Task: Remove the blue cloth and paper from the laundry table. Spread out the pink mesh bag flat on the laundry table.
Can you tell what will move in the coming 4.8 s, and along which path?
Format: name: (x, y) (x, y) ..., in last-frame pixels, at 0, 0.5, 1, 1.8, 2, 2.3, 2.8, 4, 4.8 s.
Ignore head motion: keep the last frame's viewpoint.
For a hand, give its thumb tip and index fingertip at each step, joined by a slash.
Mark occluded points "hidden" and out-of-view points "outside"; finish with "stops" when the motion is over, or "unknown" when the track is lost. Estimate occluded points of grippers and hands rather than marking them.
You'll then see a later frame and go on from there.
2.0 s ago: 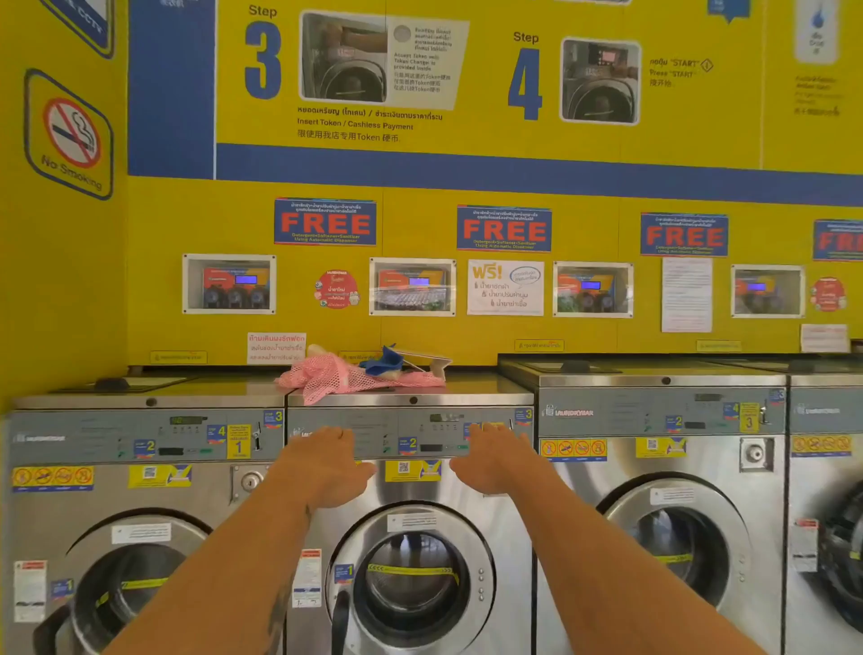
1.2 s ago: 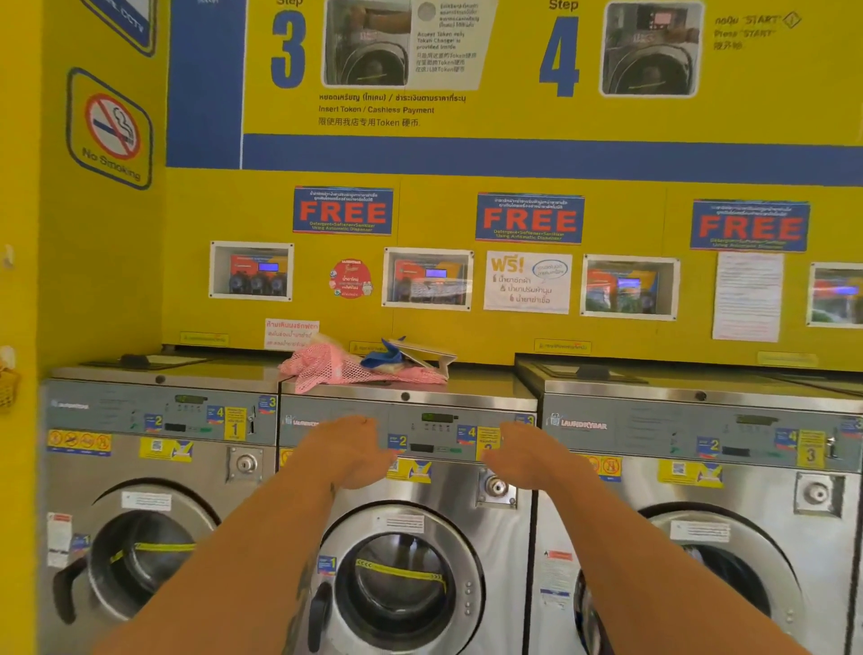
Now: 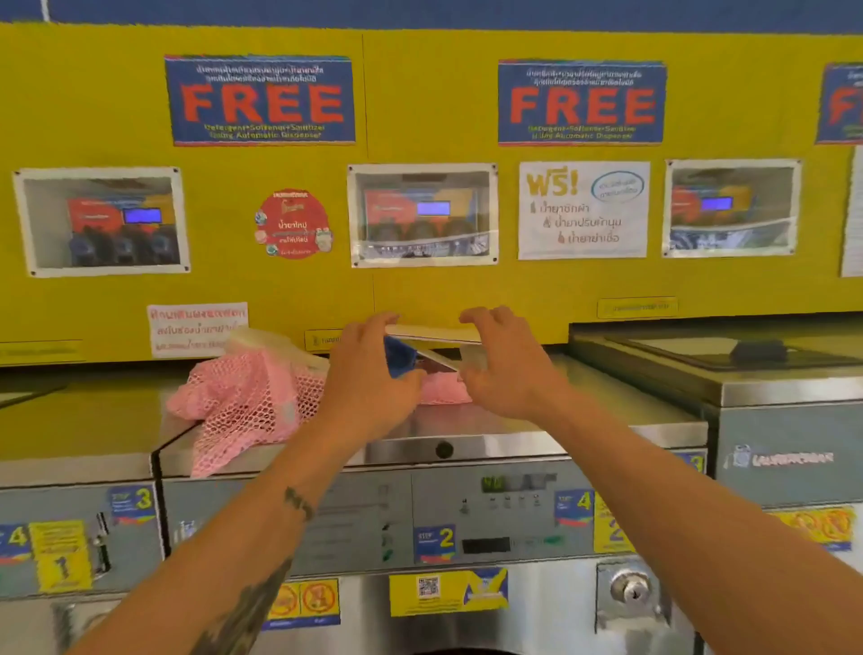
blue cloth: (399, 355) (392, 354) (453, 272) (541, 348) (538, 348) (529, 340) (494, 285) stops
folded white paper sign: (438, 344) (434, 346) (515, 317) (552, 311) (562, 312) stops
cream cloth bag with a drawing: (270, 348) (270, 348) (270, 348) (270, 348) (270, 348) (270, 348) (338, 367) (516, 361) (438, 333)
pink mesh bag: (245, 402) (245, 402) (245, 402) (245, 402) (245, 402) (245, 402) (245, 402) (245, 402) (308, 413)
left hand: (425, 372)/(400, 317) (395, 373)/(388, 345) (437, 252)/(449, 247) (545, 379)/(541, 354) (515, 355)/(521, 340) (462, 342)/(473, 330) (369, 364)/(374, 340) (484, 361)/(496, 327) (350, 360)/(361, 336)
right hand: (465, 368)/(462, 317) (437, 367)/(430, 330) (537, 295)/(537, 289) (577, 309)/(598, 293) (560, 311)/(557, 292) (536, 374)/(538, 368) (394, 348)/(393, 329) (532, 358)/(531, 327) (399, 369)/(387, 344)

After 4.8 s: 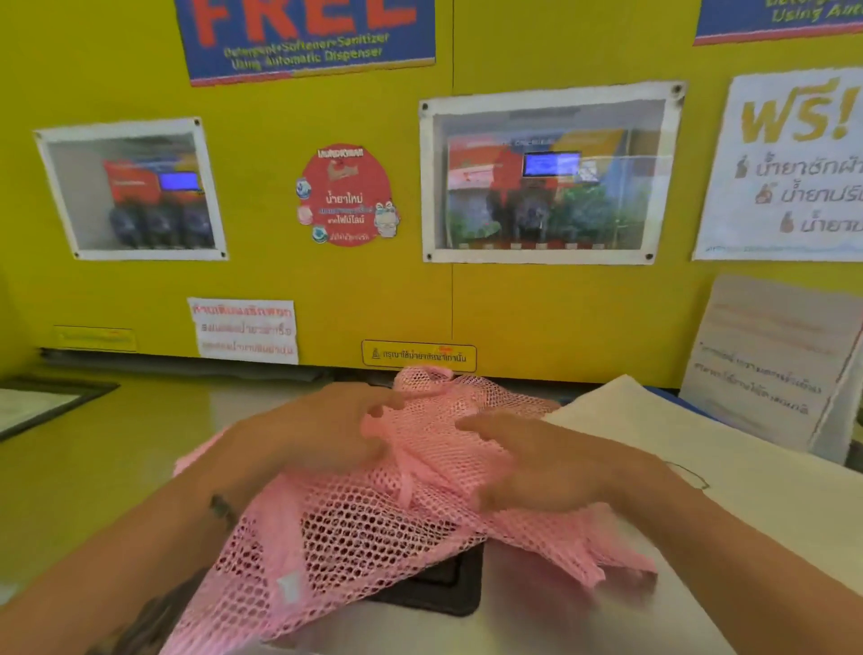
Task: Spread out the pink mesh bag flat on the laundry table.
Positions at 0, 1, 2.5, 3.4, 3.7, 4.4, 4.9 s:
pink mesh bag: (330, 520) (338, 460) (296, 424) (308, 487) (318, 489) (305, 476) (341, 474)
pink mesh bag: (533, 493) (533, 493) (533, 493) (533, 493) (533, 493) (556, 456) (335, 403)
left hand: (392, 450)/(414, 397) (303, 405)/(320, 372) (159, 409)/(169, 375) (95, 403)/(135, 395) (192, 464)/(219, 432) (332, 449)/(353, 426) (248, 438)/(259, 409)
right hand: (465, 496)/(451, 421) (401, 417)/(391, 362) (365, 436)/(391, 406) (276, 433)/(274, 421) (322, 458)/(353, 443) (501, 425)/(524, 404) (376, 438)/(377, 439)

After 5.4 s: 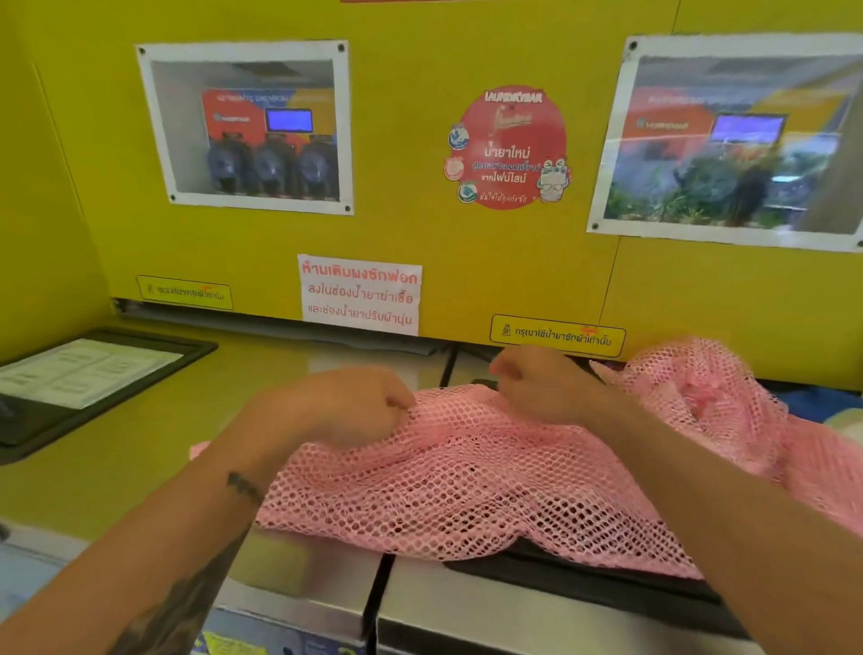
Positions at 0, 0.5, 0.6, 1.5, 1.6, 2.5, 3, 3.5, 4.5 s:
pink mesh bag: (458, 479) (433, 465) (432, 453) (444, 491) (441, 477) (406, 484) (372, 492) (386, 484) (418, 497)
left hand: (412, 407)/(405, 431) (351, 387)/(355, 369) (332, 361)/(347, 339) (390, 392)/(400, 369) (352, 366)/(370, 356) (332, 435)/(322, 389) (344, 355)/(346, 345) (372, 384)/(336, 360) (487, 377)/(494, 372)
right hand: (504, 380)/(490, 369) (482, 330)/(484, 316) (483, 331)/(487, 307) (467, 450)/(430, 406) (470, 456)/(445, 426) (399, 401)/(407, 353) (399, 430)/(398, 386) (454, 429)/(460, 368) (561, 458)/(550, 424)

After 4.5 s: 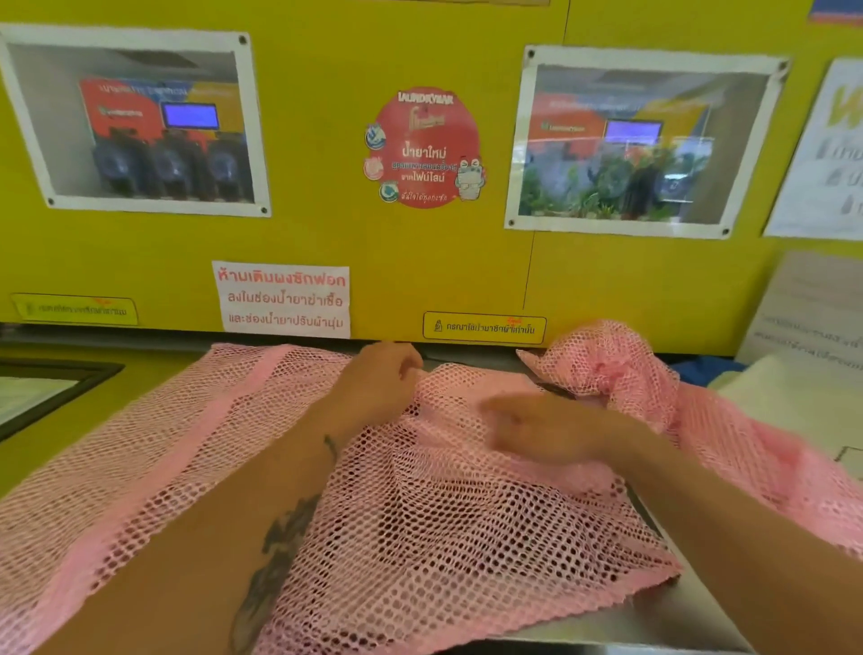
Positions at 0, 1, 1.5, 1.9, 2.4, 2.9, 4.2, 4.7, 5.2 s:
pink mesh bag: (357, 500) (374, 493) (385, 501) (370, 510) (332, 499) (338, 503) (358, 480) (428, 445) (428, 445)
pink mesh bag: (688, 419) (688, 419) (688, 419) (688, 419) (688, 419) (688, 419) (748, 463) outside outside
left hand: (420, 372)/(427, 367) (449, 413)/(432, 366) (441, 392)/(427, 366) (348, 414)/(306, 388) (292, 409)/(275, 381) (309, 426)/(290, 393) (551, 373)/(563, 364) (675, 426)/(657, 396) (761, 430)/(720, 424)
right hand: (492, 442)/(481, 411) (503, 366)/(508, 350) (453, 416)/(484, 380) (430, 442)/(439, 389) (413, 460)/(426, 404) (458, 435)/(466, 392) (653, 406)/(637, 356) (761, 384)/(720, 375) (797, 362)/(778, 370)

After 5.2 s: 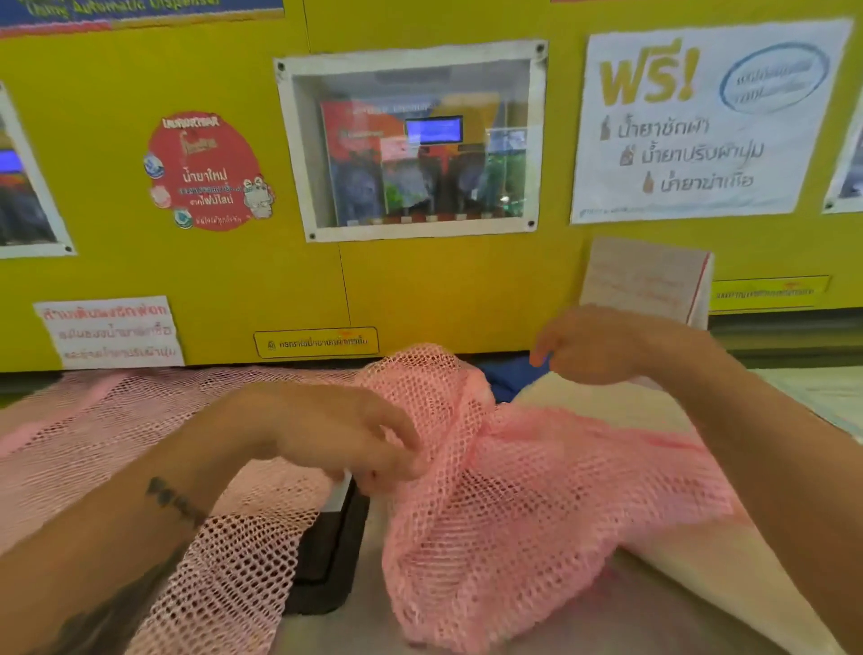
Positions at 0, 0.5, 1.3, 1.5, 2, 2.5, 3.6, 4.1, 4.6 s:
pink mesh bag: (519, 493) (566, 495) (397, 524) (366, 525) (309, 482) (138, 454) outside outside outside
left hand: (432, 449)/(426, 442) (436, 374)/(436, 366) (233, 364)/(237, 343) (302, 444)/(303, 387) (157, 330)/(189, 328) outside outside outside outside
right hand: (549, 363)/(548, 371) (521, 394)/(530, 390) (372, 408)/(332, 372) (361, 384)/(351, 386) (385, 345)/(389, 353) (171, 222)/(166, 231) (16, 404)/(24, 399) (55, 416)/(30, 427) (49, 394)/(57, 397)

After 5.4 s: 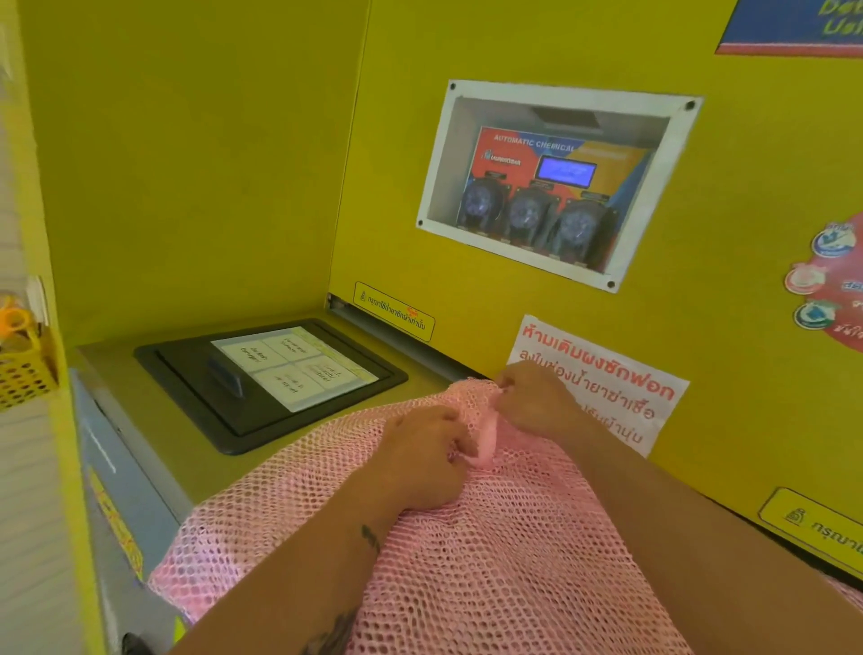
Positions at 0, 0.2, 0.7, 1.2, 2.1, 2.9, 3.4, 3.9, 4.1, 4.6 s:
pink mesh bag: (492, 540) (493, 541) (545, 583) (559, 613) outside outside outside outside outside outside
left hand: (458, 461)/(473, 455) (455, 454)/(465, 438) (447, 443)/(450, 430) outside outside unknown
right hand: (501, 393)/(503, 391) (514, 374)/(514, 358) (640, 481)/(620, 447) outside/(816, 626) outside outside outside outside outside outside

